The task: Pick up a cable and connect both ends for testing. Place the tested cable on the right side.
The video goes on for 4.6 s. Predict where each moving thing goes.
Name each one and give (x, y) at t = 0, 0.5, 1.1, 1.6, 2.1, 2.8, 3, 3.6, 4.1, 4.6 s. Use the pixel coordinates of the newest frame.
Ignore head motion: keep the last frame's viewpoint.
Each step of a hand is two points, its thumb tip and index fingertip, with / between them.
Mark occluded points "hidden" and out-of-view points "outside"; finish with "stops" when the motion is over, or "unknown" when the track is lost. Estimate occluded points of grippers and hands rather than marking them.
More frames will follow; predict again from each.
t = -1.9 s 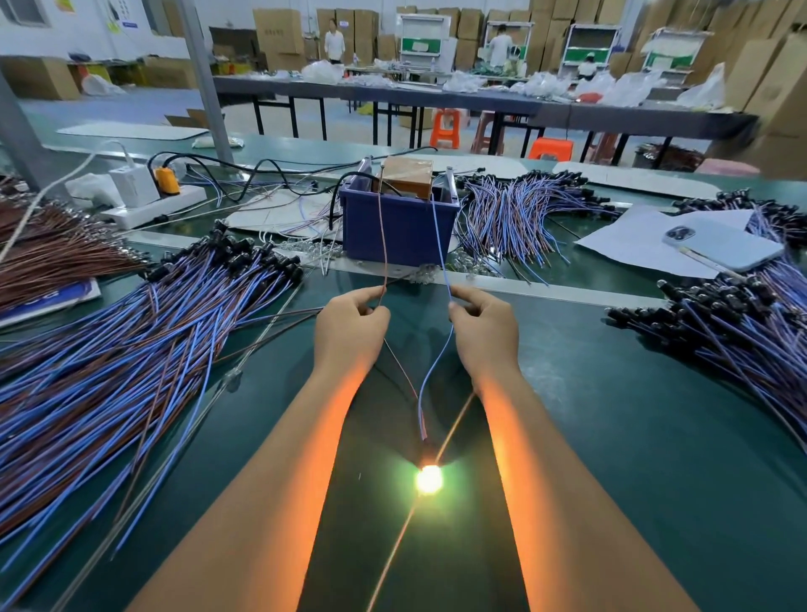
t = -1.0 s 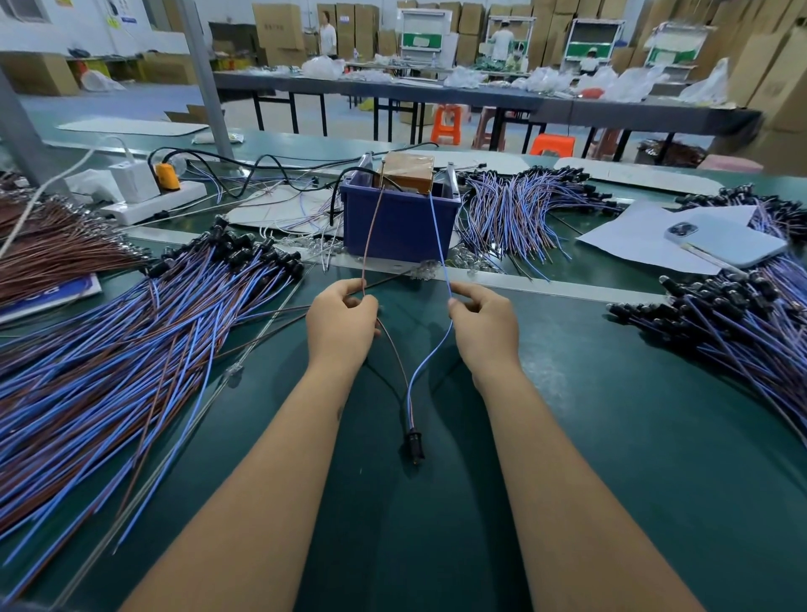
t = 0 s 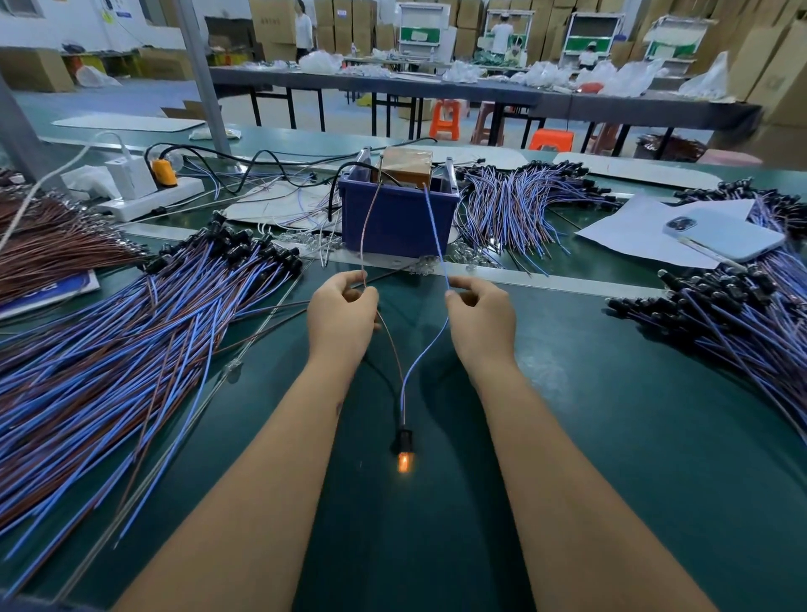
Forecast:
blue and brown cable with black bulb socket: (445, 324) (398, 330) (458, 304) (759, 411) hidden hidden hidden hidden hidden hidden
blue and brown cable with black bulb socket: (267, 313) (267, 313) (267, 313) (267, 313) (267, 313) (281, 312) (290, 307) (337, 309) (425, 337) (455, 336)
left hand: (367, 288)/(367, 270) (387, 274)/(393, 277) (432, 310)/(438, 306) (703, 430)/(770, 399) (524, 345)/(554, 343) (347, 284)/(360, 304) (360, 288)/(368, 318) (326, 269)/(342, 262) (430, 312)/(440, 333) (394, 291)/(402, 293)
right hand: (450, 290)/(443, 277) (387, 318)/(388, 283) (509, 272)/(491, 285) (760, 286)/(758, 333) (652, 319)/(675, 297) (374, 304)/(378, 299) (387, 287)/(390, 291) (486, 266)/(449, 282) (425, 290)/(411, 295) (467, 275)/(447, 277)

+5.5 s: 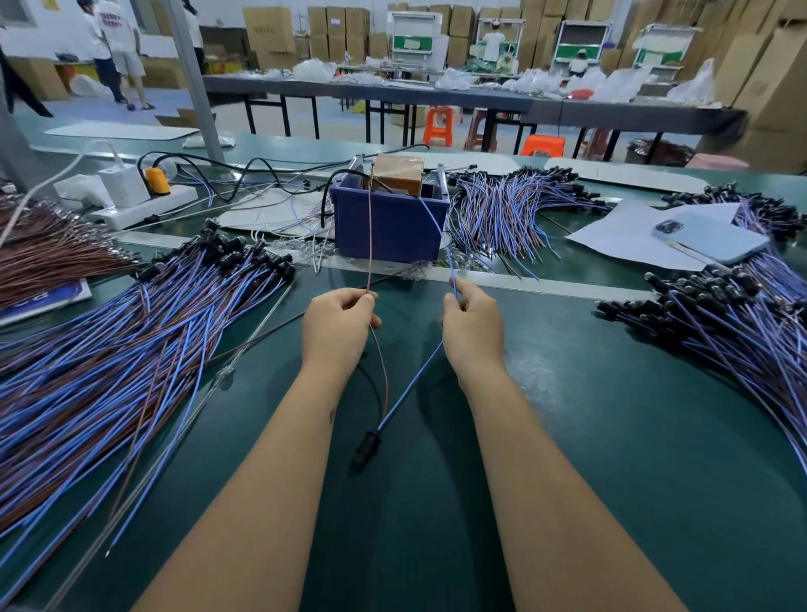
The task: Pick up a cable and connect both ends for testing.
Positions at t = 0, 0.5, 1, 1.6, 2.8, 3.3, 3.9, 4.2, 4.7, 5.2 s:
blue and brown cable with black bulb socket: (445, 334) (452, 322) (444, 325) (434, 327) (434, 326) (435, 325) (436, 321) (414, 328) (395, 327) (379, 311)
left hand: (366, 293)/(378, 296) (366, 295)/(380, 297) (365, 297)/(379, 301) (366, 297)/(380, 301) (335, 292)/(346, 291) (334, 291)/(346, 289) (339, 290)/(351, 288) (398, 298)/(411, 301) (385, 278)/(402, 300) (361, 275)/(360, 279)
right hand: (455, 292)/(446, 277) (465, 295)/(454, 276) (453, 291)/(451, 266) (446, 291)/(444, 268) (446, 292)/(440, 267) (445, 292)/(439, 266) (445, 284)/(442, 260) (410, 279)/(415, 278) (387, 304)/(383, 287) (355, 344)/(364, 286)

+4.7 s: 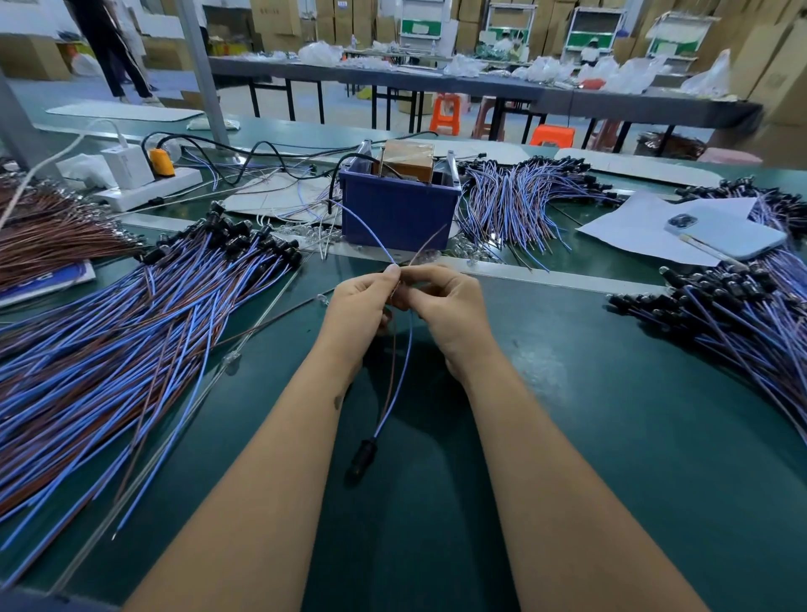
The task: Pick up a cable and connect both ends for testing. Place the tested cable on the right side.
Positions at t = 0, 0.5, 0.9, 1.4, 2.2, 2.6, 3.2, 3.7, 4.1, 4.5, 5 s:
blue and brown cable with black bulb socket: (406, 315) (389, 298) (397, 279) (620, 377) (794, 381) stops
blue and brown cable with black bulb socket: hidden hidden hidden hidden hidden hidden hidden hidden hidden (189, 334) (348, 231)
left hand: (395, 266)/(413, 288) (370, 262)/(370, 266) (389, 278)/(379, 279) (561, 398)/(605, 402) (494, 359)/(516, 359) (304, 301)/(295, 277) (274, 301)/(256, 273) (266, 287)/(269, 282) (253, 301)/(267, 288) (247, 297)/(253, 287) (398, 265)/(408, 263)
right hand: (397, 292)/(393, 275) (363, 332)/(374, 273) (455, 264)/(434, 266) (611, 260)/(588, 289) (517, 311)/(534, 286) (383, 319)/(388, 300) (393, 315)/(384, 314) (392, 313)/(382, 316) (392, 313)/(382, 317) (392, 315)/(383, 317) (440, 271)/(410, 280)

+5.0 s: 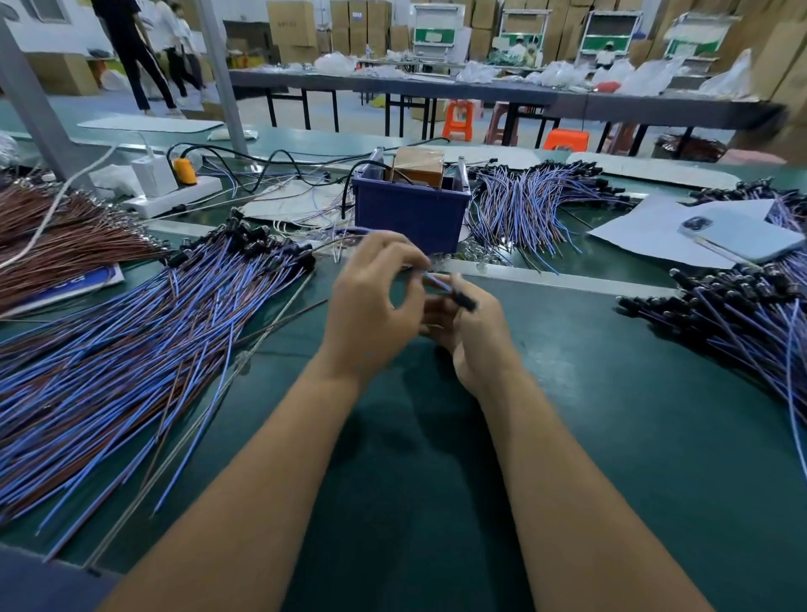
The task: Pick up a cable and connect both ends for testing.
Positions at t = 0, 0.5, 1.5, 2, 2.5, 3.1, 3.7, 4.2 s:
blue and brown cable with black bulb socket: (359, 235) (477, 305) (404, 313) (377, 317) stops
left hand: (407, 267)/(417, 265) (457, 310)/(447, 349) (383, 280)/(398, 278) (371, 279)/(386, 274) (376, 280)/(388, 273) (374, 280)/(385, 272) (375, 276)/(391, 279) (375, 274)/(389, 281)
right hand: (449, 273)/(419, 281) (478, 270)/(451, 271) (441, 281)/(432, 279) (471, 272)/(464, 261) (472, 275)/(466, 263) (471, 275)/(464, 264) stops

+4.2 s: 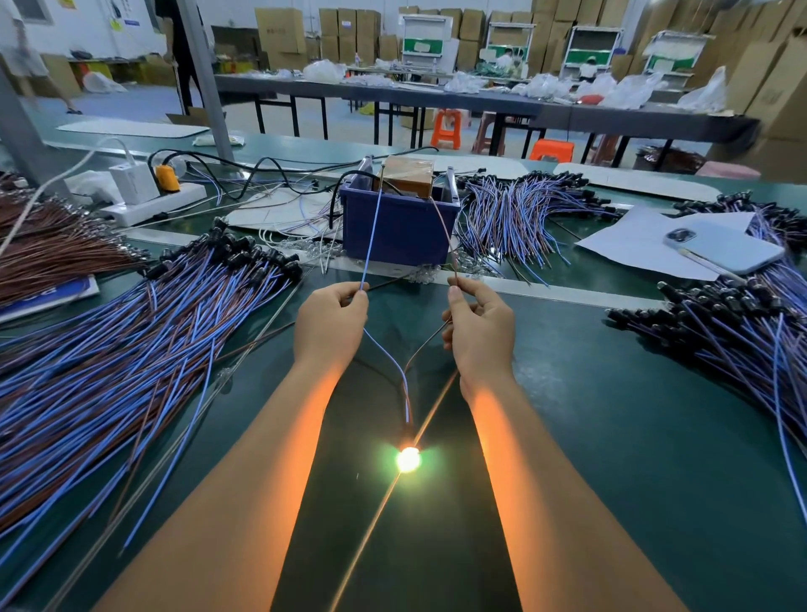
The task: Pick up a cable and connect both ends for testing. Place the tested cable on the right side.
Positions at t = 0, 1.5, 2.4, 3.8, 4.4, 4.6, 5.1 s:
blue and brown cable with black bulb socket: (363, 327) (444, 314) outside hidden hidden hidden hidden
blue and brown cable with black bulb socket: hidden hidden hidden (249, 317) (399, 288) (423, 271) (411, 280)
blue and brown cable with black bulb socket: hidden hidden hidden (229, 339) (305, 341) (300, 348) (300, 348)
left hand: (362, 286)/(377, 294) (439, 316)/(439, 321) (699, 452)/(727, 455) (336, 270)/(351, 254) (482, 382)/(495, 368) (426, 298)/(442, 320) (380, 270)/(405, 269)
right hand: (456, 289)/(447, 276) (493, 293)/(470, 305) (804, 370)/(805, 349) (419, 314)/(400, 313) (444, 295)/(444, 279) (452, 292)/(446, 270) (428, 310)/(434, 296)

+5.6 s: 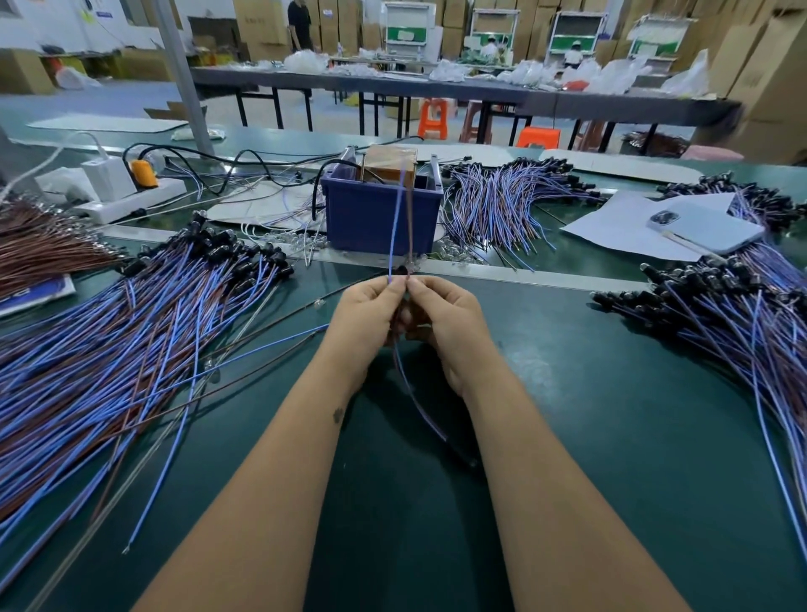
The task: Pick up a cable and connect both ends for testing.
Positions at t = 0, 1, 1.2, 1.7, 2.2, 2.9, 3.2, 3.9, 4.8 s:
blue and brown cable with black bulb socket: (395, 318) (370, 329) (362, 330) (360, 331) (359, 329) (357, 325) (357, 325) (382, 308) (405, 286)
left hand: (399, 279)/(419, 292) (357, 287)/(360, 271) (350, 284)/(366, 272) (353, 287)/(358, 266) (353, 289)/(359, 269) (351, 286)/(358, 268) (351, 283)/(365, 267) (371, 272)/(387, 275) (398, 286)/(396, 288)
right hand: (404, 286)/(393, 286) (441, 280)/(433, 280) (434, 287)/(425, 278) (434, 290)/(424, 282) (433, 291)/(421, 279) (431, 291)/(419, 278) (431, 285)/(419, 270) (397, 293)/(393, 285) (454, 269)/(437, 273)

